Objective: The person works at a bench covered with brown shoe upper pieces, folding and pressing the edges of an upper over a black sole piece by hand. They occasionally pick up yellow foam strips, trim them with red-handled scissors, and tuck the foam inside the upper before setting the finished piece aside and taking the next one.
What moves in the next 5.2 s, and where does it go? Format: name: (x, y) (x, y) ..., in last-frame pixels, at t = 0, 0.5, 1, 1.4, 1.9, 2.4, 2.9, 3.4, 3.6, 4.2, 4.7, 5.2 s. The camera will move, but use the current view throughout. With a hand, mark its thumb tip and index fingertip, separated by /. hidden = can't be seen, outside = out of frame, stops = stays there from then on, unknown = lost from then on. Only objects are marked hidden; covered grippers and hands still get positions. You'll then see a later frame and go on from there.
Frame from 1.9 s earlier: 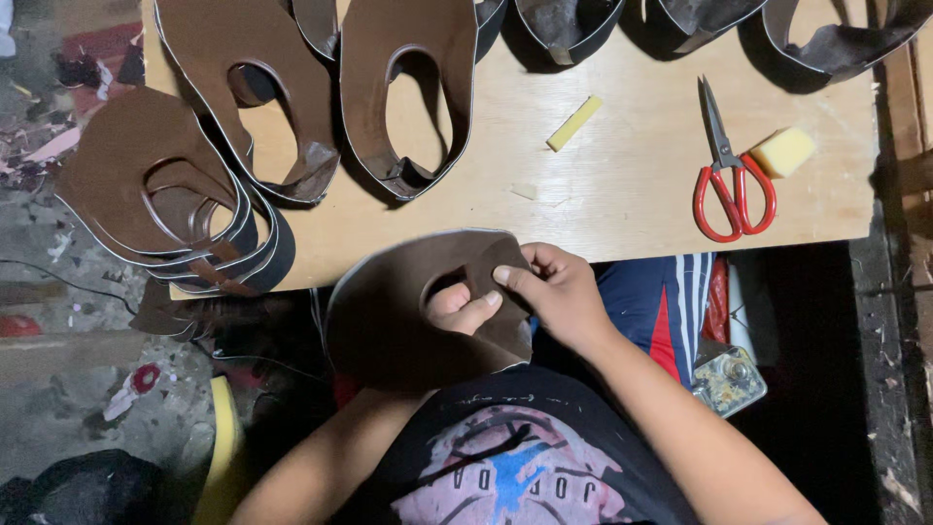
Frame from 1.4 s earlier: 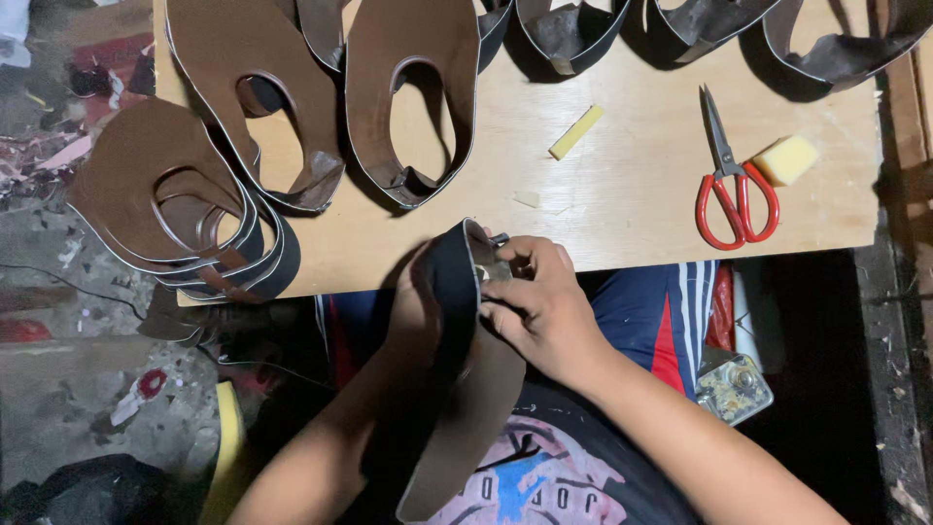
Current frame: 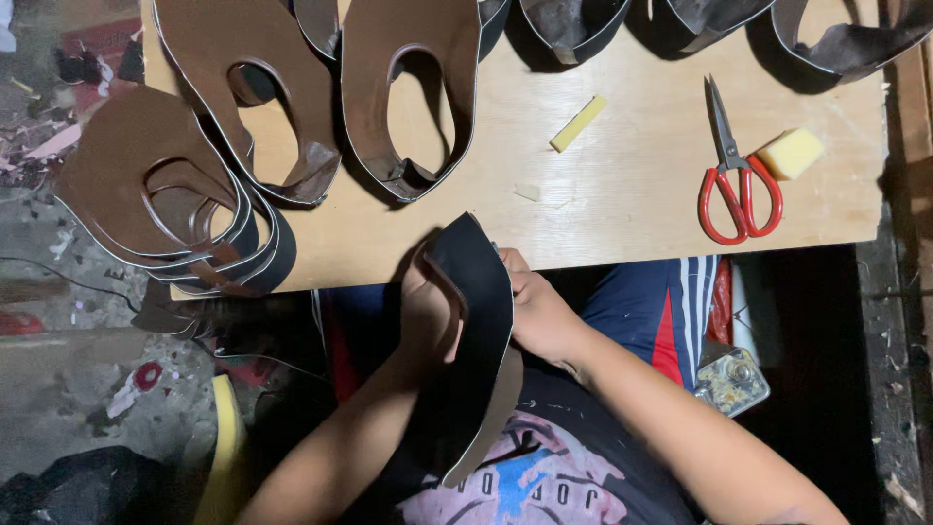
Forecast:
black shoe upper with brown lining: (469, 347) (468, 350) (473, 329) (471, 336) (479, 345) (505, 337) (488, 356) (473, 323) (498, 327) (445, 335) (545, 364) (584, 216)
left hand: (453, 248)/(460, 247) (460, 254)/(463, 234) (459, 253)/(465, 239) (465, 261)/(473, 253) (476, 270)/(486, 270) (467, 273)/(469, 272) (481, 283)/(479, 272) (500, 297)/(495, 262) (501, 283)/(503, 258) (499, 281)/(510, 274) (492, 272)/(487, 259) (528, 249)/(550, 216)
right hand: (472, 306)/(464, 290) (471, 307)/(472, 280) (478, 284)/(495, 273) (483, 279)/(509, 278) (495, 270)/(508, 257) (526, 295)/(531, 282) (508, 301)/(529, 282) (501, 287)/(521, 265) (508, 275)/(526, 268) (524, 266)/(528, 244) (564, 253)/(569, 233) (623, 255)/(656, 199)

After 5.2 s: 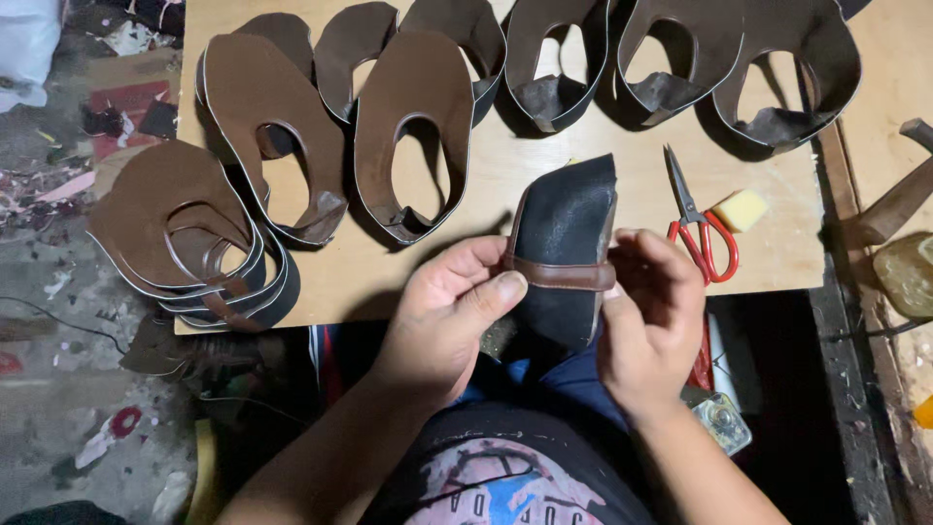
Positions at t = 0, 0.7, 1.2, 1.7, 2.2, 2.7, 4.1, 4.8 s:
black shoe upper with brown lining: (563, 255) (404, 343) (428, 367) (434, 355) (433, 353) (456, 399) (472, 361) (467, 290)
left hand: (515, 283)/(534, 255) (490, 308)/(493, 287) (516, 326)/(495, 301) (488, 299)/(488, 296) (485, 305)/(486, 301) (477, 310)/(482, 317) (454, 288)/(452, 290) (540, 299)/(507, 271)
right hand: (597, 289)/(622, 241) (563, 330)/(567, 300) (519, 316)/(504, 312) (512, 294)/(513, 284) (493, 292)/(497, 278) (504, 301)/(511, 291) (509, 298)/(517, 291) (532, 266)/(565, 227)

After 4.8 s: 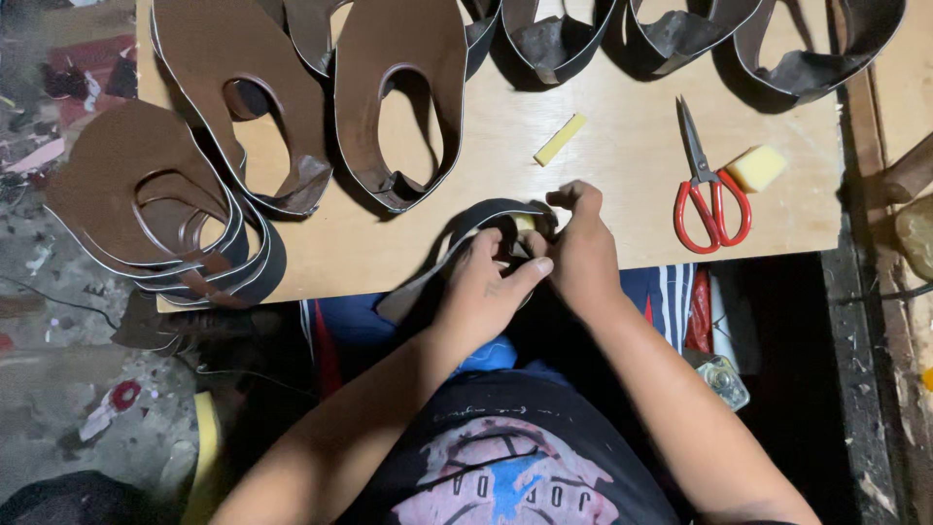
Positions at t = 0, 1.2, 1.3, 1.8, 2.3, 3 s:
black shoe upper with brown lining: (464, 260) (460, 274) (460, 275) (459, 274) (459, 275) (452, 279)
left hand: (540, 267)/(506, 238) (508, 243)/(507, 248) (511, 245)/(507, 249) (488, 233)/(483, 233) (496, 236)/(484, 209) (488, 249)/(473, 214)
right hand: (532, 233)/(567, 189) (516, 234)/(517, 210) (513, 228)/(519, 210) (496, 225)/(501, 205) (496, 219)/(505, 211) (486, 223)/(498, 213)

